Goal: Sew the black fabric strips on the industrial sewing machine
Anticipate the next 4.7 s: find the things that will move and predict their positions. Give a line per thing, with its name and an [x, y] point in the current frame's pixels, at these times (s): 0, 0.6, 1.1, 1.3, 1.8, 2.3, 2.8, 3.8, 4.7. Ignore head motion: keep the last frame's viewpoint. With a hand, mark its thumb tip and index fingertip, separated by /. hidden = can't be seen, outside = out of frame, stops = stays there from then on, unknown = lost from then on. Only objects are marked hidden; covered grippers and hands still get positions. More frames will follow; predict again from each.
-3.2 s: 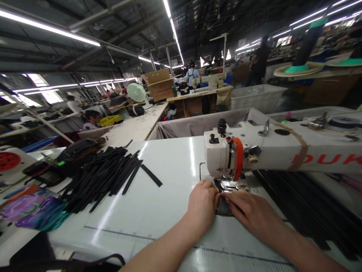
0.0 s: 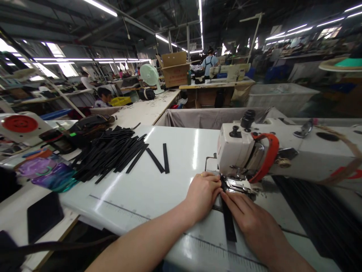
black fabric strip: [227, 215] [228, 210] [227, 206] [225, 198] [224, 186] [224, 184] [225, 184] [198, 191] [226, 226]
left hand: [223, 188]/[222, 194] [223, 186]/[223, 190] [223, 188]/[225, 194] [223, 188]/[225, 193] [223, 188]/[225, 195] [224, 188]/[224, 195] [225, 186]/[225, 195] [214, 169]/[209, 169] [222, 189]/[223, 196]
right hand: [240, 209]/[223, 196] [238, 205]/[223, 195] [241, 205]/[226, 200] [241, 210]/[230, 213] [243, 202]/[228, 193] [243, 202]/[228, 191] [243, 202]/[227, 191] [239, 204]/[227, 194] [243, 211]/[224, 200]

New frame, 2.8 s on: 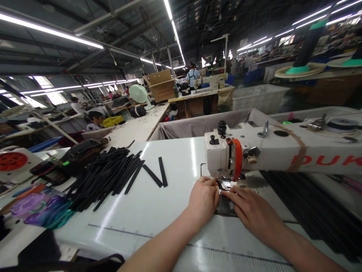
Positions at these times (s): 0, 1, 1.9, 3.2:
black fabric strip: [219, 187] [195, 198] [227, 228] [222, 202]
left hand: [220, 189]/[221, 197] [207, 175]/[202, 175] [218, 193]/[221, 199] [217, 190]/[221, 197]
right hand: [239, 201]/[223, 193] [234, 204]/[222, 196] [238, 210]/[221, 203] [235, 209]/[225, 213]

